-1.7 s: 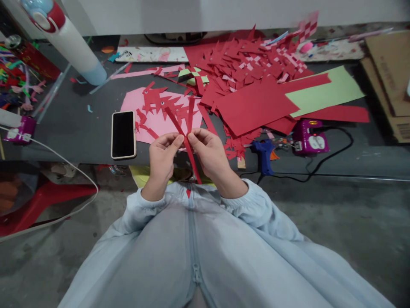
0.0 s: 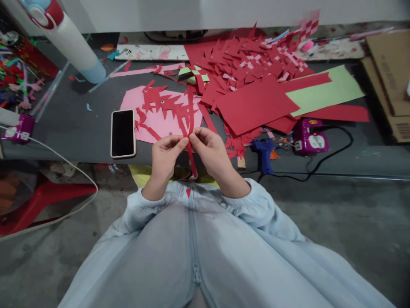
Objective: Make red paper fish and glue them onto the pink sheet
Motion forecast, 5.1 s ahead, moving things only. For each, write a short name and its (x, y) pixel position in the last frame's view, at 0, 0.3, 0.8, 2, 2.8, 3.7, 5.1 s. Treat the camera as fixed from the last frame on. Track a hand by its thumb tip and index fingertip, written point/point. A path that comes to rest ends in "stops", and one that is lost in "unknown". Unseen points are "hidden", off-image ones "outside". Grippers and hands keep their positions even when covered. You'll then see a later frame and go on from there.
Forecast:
right hand: (188, 133)/(189, 138) (186, 135)/(189, 139) (186, 136)/(190, 137) (189, 133)/(191, 137) (184, 141)/(190, 143) (189, 140)/(191, 141) (189, 139)/(190, 140)

